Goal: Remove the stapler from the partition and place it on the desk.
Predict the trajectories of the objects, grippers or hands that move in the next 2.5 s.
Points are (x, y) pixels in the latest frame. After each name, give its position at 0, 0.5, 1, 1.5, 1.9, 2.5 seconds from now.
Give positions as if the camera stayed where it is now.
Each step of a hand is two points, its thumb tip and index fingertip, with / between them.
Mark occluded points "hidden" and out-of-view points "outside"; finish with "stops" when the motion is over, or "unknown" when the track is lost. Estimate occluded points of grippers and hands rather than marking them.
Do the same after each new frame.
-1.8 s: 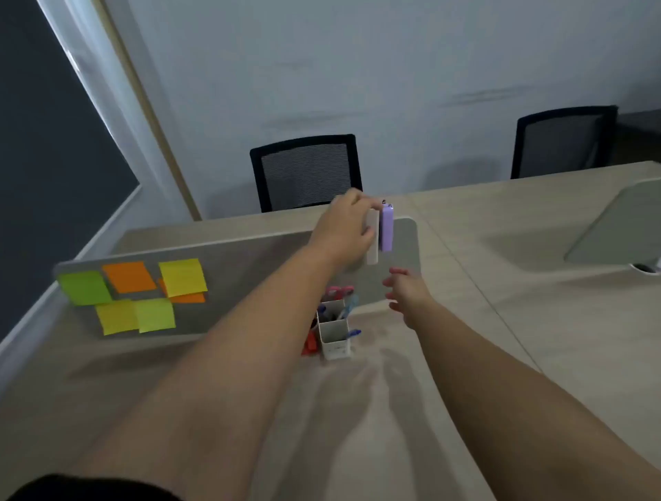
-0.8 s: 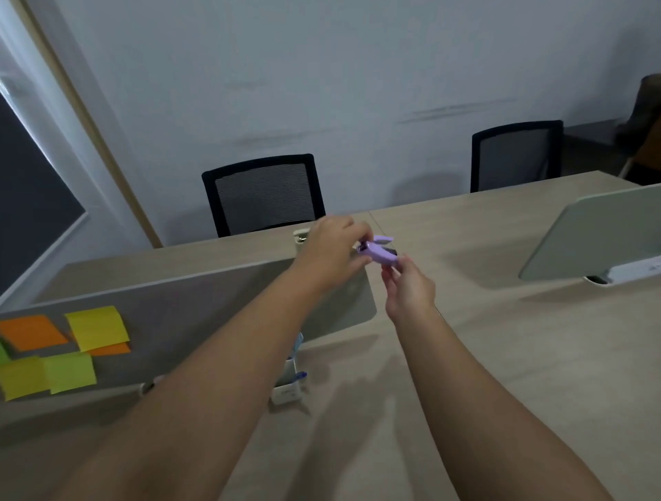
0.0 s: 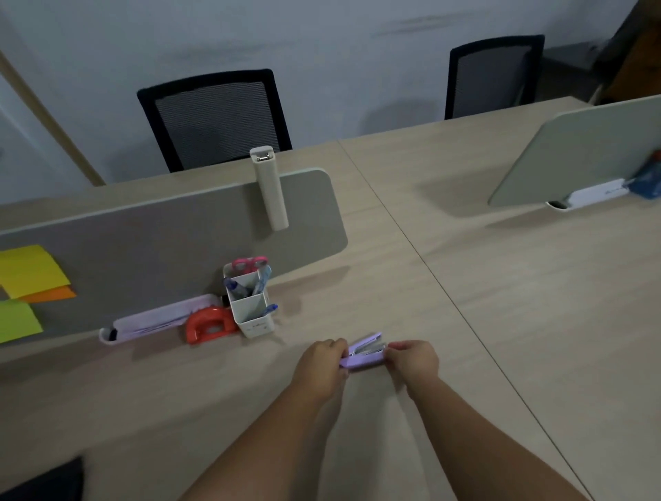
large white stapler: (270, 189) (270, 189) (299, 131) (379, 383) (376, 388) (374, 388)
left hand: (345, 373)/(345, 356) (282, 179)/(269, 116) (287, 154)/(273, 101) (362, 402)/(357, 365) (356, 406)/(351, 370) (260, 451)/(255, 426)
right hand: (384, 352)/(387, 347) (298, 230)/(284, 239) (337, 159)/(333, 159) (411, 381)/(413, 375) (404, 387)/(408, 386) (317, 439)/(309, 435)

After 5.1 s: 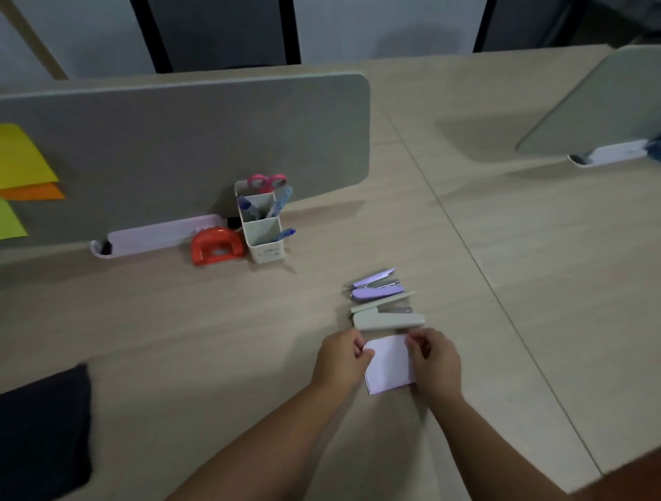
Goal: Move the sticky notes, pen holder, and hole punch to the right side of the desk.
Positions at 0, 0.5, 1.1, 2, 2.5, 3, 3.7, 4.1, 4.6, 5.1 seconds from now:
white pen holder with pens: (261, 224) (261, 224) (290, 210) (442, 269) (442, 269) (442, 269) (442, 269) (442, 269) (442, 269) hidden
red hole punch: (217, 246) (217, 246) (217, 246) (217, 246) (226, 245) (235, 262) (468, 336) (469, 340) (473, 354) hidden
left hand: (369, 352)/(363, 353) (301, 278)/(295, 282) (278, 236)/(282, 213) (412, 279)/(416, 260) (211, 252)/(211, 236) (219, 272)/(219, 256) (447, 342)/(452, 317) (441, 348)/(446, 328) (299, 334)/(307, 327) (35, 415)/(16, 405)
right hand: (410, 344)/(408, 341) (355, 277)/(356, 263) (310, 226)/(298, 220) (495, 271)/(516, 243) (298, 249)/(287, 234) (251, 272)/(254, 253) (475, 338)/(484, 330) (472, 344)/(480, 333) (341, 328)/(327, 325) (119, 390)/(120, 367)

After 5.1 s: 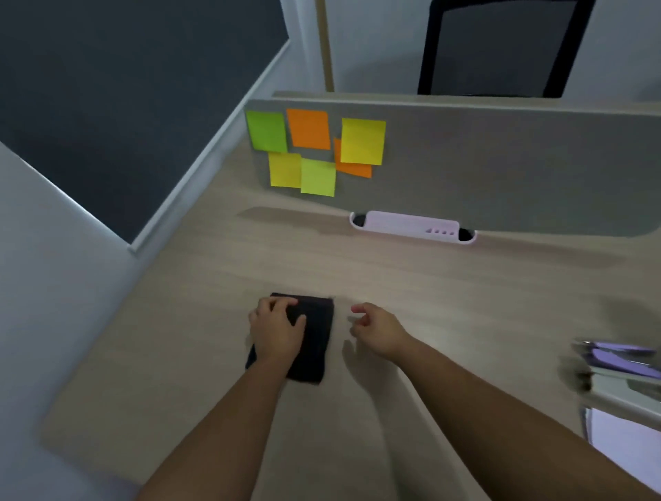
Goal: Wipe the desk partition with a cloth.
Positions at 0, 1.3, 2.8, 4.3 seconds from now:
black cloth: (299, 338) (421, 201) (602, 153) (466, 156)
left hand: (303, 316)/(293, 303) (396, 185)/(388, 180) (432, 93)/(436, 100) (395, 110)/(401, 94)
right hand: (354, 327)/(353, 311) (440, 195)/(444, 187) (569, 124)/(606, 88) (446, 160)/(450, 118)

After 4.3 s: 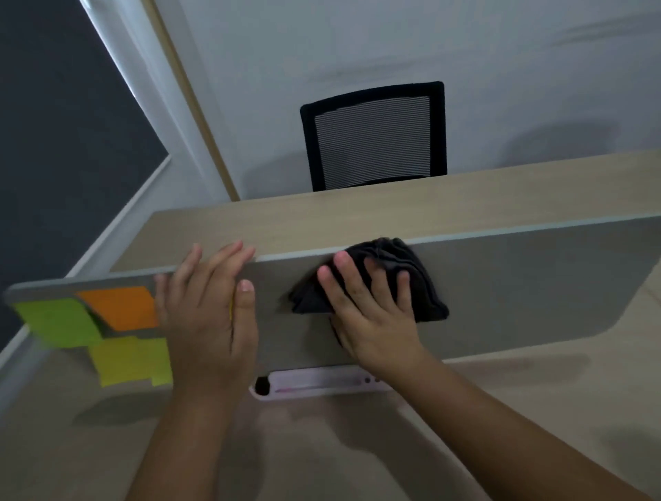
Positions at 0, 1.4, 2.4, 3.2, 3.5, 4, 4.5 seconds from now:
black cloth: (372, 281) (386, 330) (546, 254) (593, 311) (631, 256) (465, 250) (294, 273)
left hand: (237, 280)/(246, 249) (257, 283)/(257, 257) (331, 284)/(323, 251) (408, 267)/(398, 237) (290, 284)/(258, 248) (223, 327)/(207, 264) (215, 324)/(210, 262)
right hand: (346, 305)/(329, 262) (387, 357)/(354, 339) (494, 278)/(500, 235) (574, 299)/(632, 295) (593, 237)/outside (406, 255)/(401, 229) (235, 275)/(246, 241)

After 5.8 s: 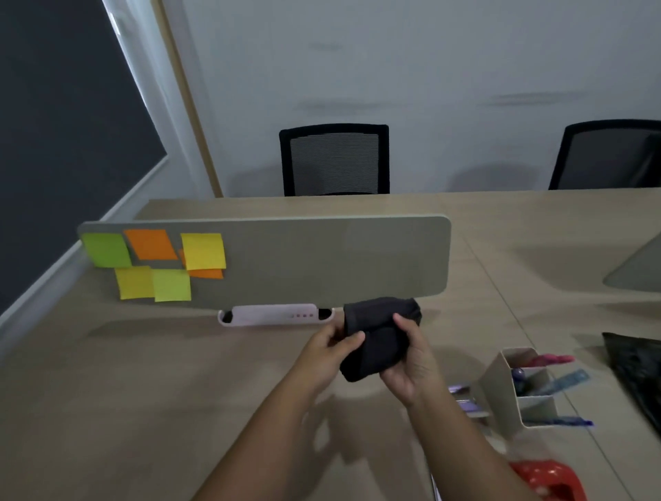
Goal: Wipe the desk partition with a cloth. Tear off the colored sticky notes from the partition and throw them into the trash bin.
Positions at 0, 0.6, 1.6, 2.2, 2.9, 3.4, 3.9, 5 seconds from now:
black cloth: (377, 335) (236, 417) (165, 480) (166, 458) stops
bright yellow sticky note: (203, 251) (203, 251) (203, 251) (203, 251) (201, 252) (201, 274) (201, 270) (178, 313)
orange sticky note: (151, 245) (151, 245) (151, 245) (151, 245) (151, 245) (151, 242) (151, 250) (124, 290)
green sticky note: (106, 249) (106, 249) (106, 249) (106, 249) (106, 249) (106, 249) (106, 249) (136, 278)
orange sticky note: (205, 273) (205, 273) (205, 273) (205, 273) (205, 273) (205, 273) (204, 259) (178, 298)
lime yellow sticky note: (171, 285) (171, 285) (171, 285) (171, 285) (171, 285) (171, 285) (171, 285) (159, 315)
left hand: (362, 334)/(365, 328) (193, 382)/(200, 391) (125, 473)/(135, 434) (100, 390)/(95, 369) (147, 249)/(152, 253) (145, 238)/(150, 245) (137, 251)/(139, 260) (122, 285)/(117, 290)
right hand: (390, 315)/(373, 310) (251, 413)/(246, 409) (145, 474)/(159, 430) (203, 365)/(224, 334) (207, 255)/(211, 258) (211, 276)/(213, 278) (204, 271)/(214, 269) (186, 313)/(194, 306)

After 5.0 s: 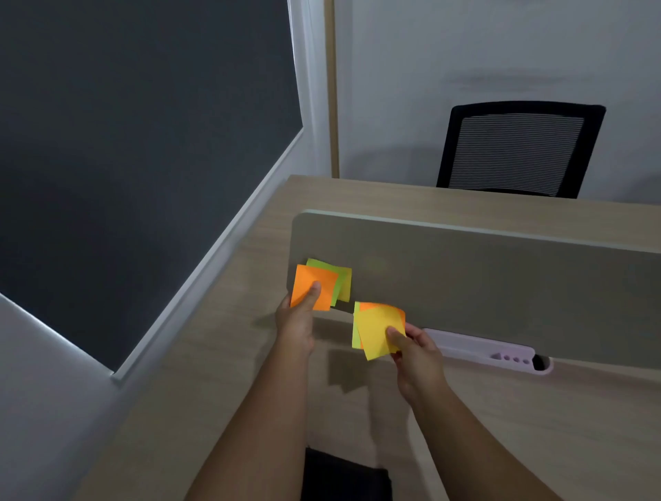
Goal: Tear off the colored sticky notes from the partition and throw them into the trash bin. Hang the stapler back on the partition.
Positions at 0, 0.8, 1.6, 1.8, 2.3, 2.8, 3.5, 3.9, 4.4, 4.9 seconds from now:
bright yellow sticky note: (381, 331) (350, 413) outside outside outside hidden hidden hidden hidden hidden
orange sticky note: (314, 287) (288, 422) outside outside outside hidden hidden hidden hidden hidden
green sticky note: (329, 276) (296, 394) outside outside outside hidden hidden hidden hidden hidden
lime yellow sticky note: (358, 327) (324, 422) outside hidden hidden hidden hidden hidden hidden hidden
left hand: (320, 284)/(314, 288) (285, 423)/(280, 416) outside outside outside outside outside outside outside outside
right hand: (388, 331)/(397, 325) (357, 414)/(360, 393) outside outside outside outside outside outside outside outside

